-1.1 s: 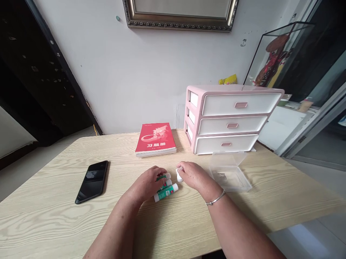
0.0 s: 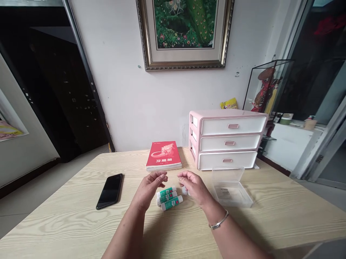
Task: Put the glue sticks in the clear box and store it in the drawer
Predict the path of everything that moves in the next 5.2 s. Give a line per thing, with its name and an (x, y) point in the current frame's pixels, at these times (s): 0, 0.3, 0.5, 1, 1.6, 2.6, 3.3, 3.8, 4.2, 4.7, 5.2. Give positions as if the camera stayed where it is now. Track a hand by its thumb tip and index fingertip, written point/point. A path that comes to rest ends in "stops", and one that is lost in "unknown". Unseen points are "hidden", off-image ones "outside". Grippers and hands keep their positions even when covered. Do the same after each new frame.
left hand: (165, 175)/(167, 174) (149, 183)/(158, 212) (132, 193)/(138, 254) (112, 232)/outside (123, 213)/outside (117, 190)/(127, 249) (102, 182)/(112, 251) (114, 176)/(121, 234) (134, 162)/(140, 202) (141, 155)/(146, 185) (136, 157)/(143, 185)
right hand: (180, 177)/(178, 178) (198, 177)/(194, 202) (215, 180)/(220, 233) (220, 204)/outside (211, 195)/outside (212, 177)/(215, 230) (214, 165)/(221, 232) (207, 162)/(205, 211) (200, 152)/(196, 187) (192, 150)/(187, 176) (190, 153)/(185, 179)

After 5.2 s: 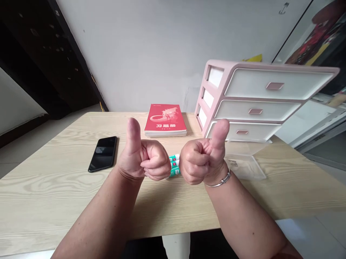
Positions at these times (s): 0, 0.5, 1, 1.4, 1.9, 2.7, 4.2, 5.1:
green and white glue stick: (173, 158) (173, 158) (173, 158) (173, 158) (173, 158) (170, 158) (176, 148) (174, 153)
white glue stick cap: (189, 156) (189, 156) (189, 156) (189, 156) (189, 156) (186, 149) (182, 143) (181, 148)
left hand: (127, 117)/(142, 160) (133, 123)/(145, 163) (136, 125)/(147, 164) (145, 126)/(151, 165) (169, 146)/(161, 152) (173, 158)/(170, 161) (181, 148)/(177, 152) (177, 148)/(173, 157)
right hand: (219, 120)/(204, 156) (220, 122)/(207, 157) (217, 122)/(206, 155) (212, 122)/(201, 154) (186, 132)/(190, 141) (186, 150)/(183, 149) (184, 139)/(177, 138) (181, 143)/(178, 146)

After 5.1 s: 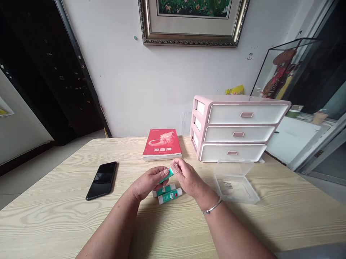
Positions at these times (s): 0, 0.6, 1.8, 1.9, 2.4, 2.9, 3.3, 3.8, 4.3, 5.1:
green and white glue stick: (167, 176) (171, 175) (161, 170) (158, 169) (155, 168) (161, 168) (160, 161) stops
green and white glue stick: (164, 190) (164, 190) (164, 190) (164, 190) (164, 190) (164, 190) (168, 188) (165, 182) (167, 172) (167, 174)
white glue stick cap: (174, 170) (176, 173) (165, 166) (164, 166) (159, 165) (168, 166) (167, 160) stops
white glue stick cap: (184, 185) (184, 185) (184, 185) (184, 185) (184, 185) (183, 181) (178, 174) (177, 168) (176, 165) (174, 168)
left hand: (170, 171)/(167, 180) (173, 179)/(174, 174) (169, 164)/(160, 179) (166, 162)/(157, 177) (163, 165)/(156, 175) (156, 169)/(160, 162) (164, 188)/(170, 186) (166, 184)/(166, 184) (169, 174)/(168, 178) (169, 174)/(167, 182)
right hand: (173, 165)/(172, 168) (177, 163)/(177, 171) (180, 158)/(174, 162) (180, 158)/(175, 162) (183, 173)/(182, 172) (187, 183)/(182, 181) (180, 175)/(180, 176) (176, 167)/(175, 165) (176, 165)/(173, 161) (173, 170)/(169, 167)

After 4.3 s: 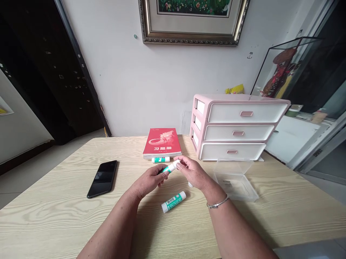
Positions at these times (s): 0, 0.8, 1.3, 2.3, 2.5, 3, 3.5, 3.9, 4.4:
green and white glue stick: (168, 169) (168, 171) (167, 170) (168, 169) (167, 169) (166, 167) (154, 168) (153, 164) (160, 166)
white glue stick cap: (177, 163) (174, 167) (173, 167) (175, 165) (174, 166) (170, 165) (168, 164) stops
left hand: (170, 172)/(168, 177) (169, 173)/(168, 180) (171, 172)/(172, 172) (173, 172)/(175, 169) (173, 173)/(175, 169) (168, 164)/(165, 173) (156, 160)/(154, 171) (159, 161)/(156, 169) (158, 167)/(160, 160)
right hand: (177, 164)/(173, 160) (174, 169)/(169, 165) (172, 166)/(171, 168) (175, 164)/(173, 162) (173, 165)/(172, 165) (182, 157)/(177, 159) (190, 155)/(188, 158) (190, 163)/(191, 169) (188, 181)/(188, 180)

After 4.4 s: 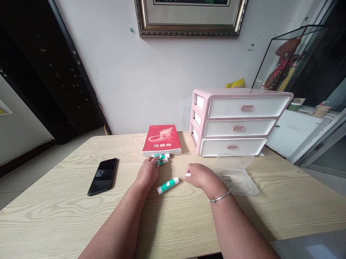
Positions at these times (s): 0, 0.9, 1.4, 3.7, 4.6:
green and white glue stick: (168, 186) (168, 168) (169, 166) (163, 170) (152, 167)
white glue stick cap: (188, 175) (179, 162) (176, 161) (169, 161) hidden
left hand: (158, 164)/(160, 157) (173, 169)/(173, 172) (172, 168)/(172, 174) (165, 160)/(168, 169) (152, 157)/(155, 168)
right hand: (188, 177)/(188, 176) (179, 160)/(179, 160) (177, 161)/(174, 158) (184, 153)/(179, 158) (180, 156)/(176, 162)

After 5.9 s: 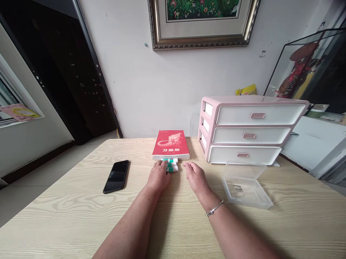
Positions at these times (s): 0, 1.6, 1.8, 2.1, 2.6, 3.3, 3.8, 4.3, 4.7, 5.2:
green and white glue stick: (170, 160) (174, 162) (173, 162) (173, 165) (168, 171) (173, 179) (233, 178) (235, 181) (236, 183) (239, 185)
green and white glue stick: (170, 165) (172, 166) (173, 167) (173, 170) (169, 175) (173, 183) (232, 181) (234, 184) (234, 188) (238, 191)
green and white glue stick: (170, 170) (172, 171) (172, 172) (172, 174) (171, 179) (173, 185) (234, 184) (236, 187) (237, 190) hidden
left hand: (166, 174)/(168, 161) (171, 175)/(171, 160) (172, 176)/(173, 161) (172, 179)/(173, 161) (170, 183)/(171, 159) (169, 175)/(169, 160) (171, 174)/(170, 162) (171, 175)/(170, 165) (171, 176)/(171, 166) (172, 177)/(172, 169)
right hand: (187, 163)/(183, 165) (181, 165)/(182, 158) (179, 169)/(180, 158) (181, 172)/(179, 160) (171, 184)/(168, 167) (178, 187)/(174, 179) (244, 187)/(232, 179) (245, 190)/(234, 183) (235, 195)/(233, 186) unknown

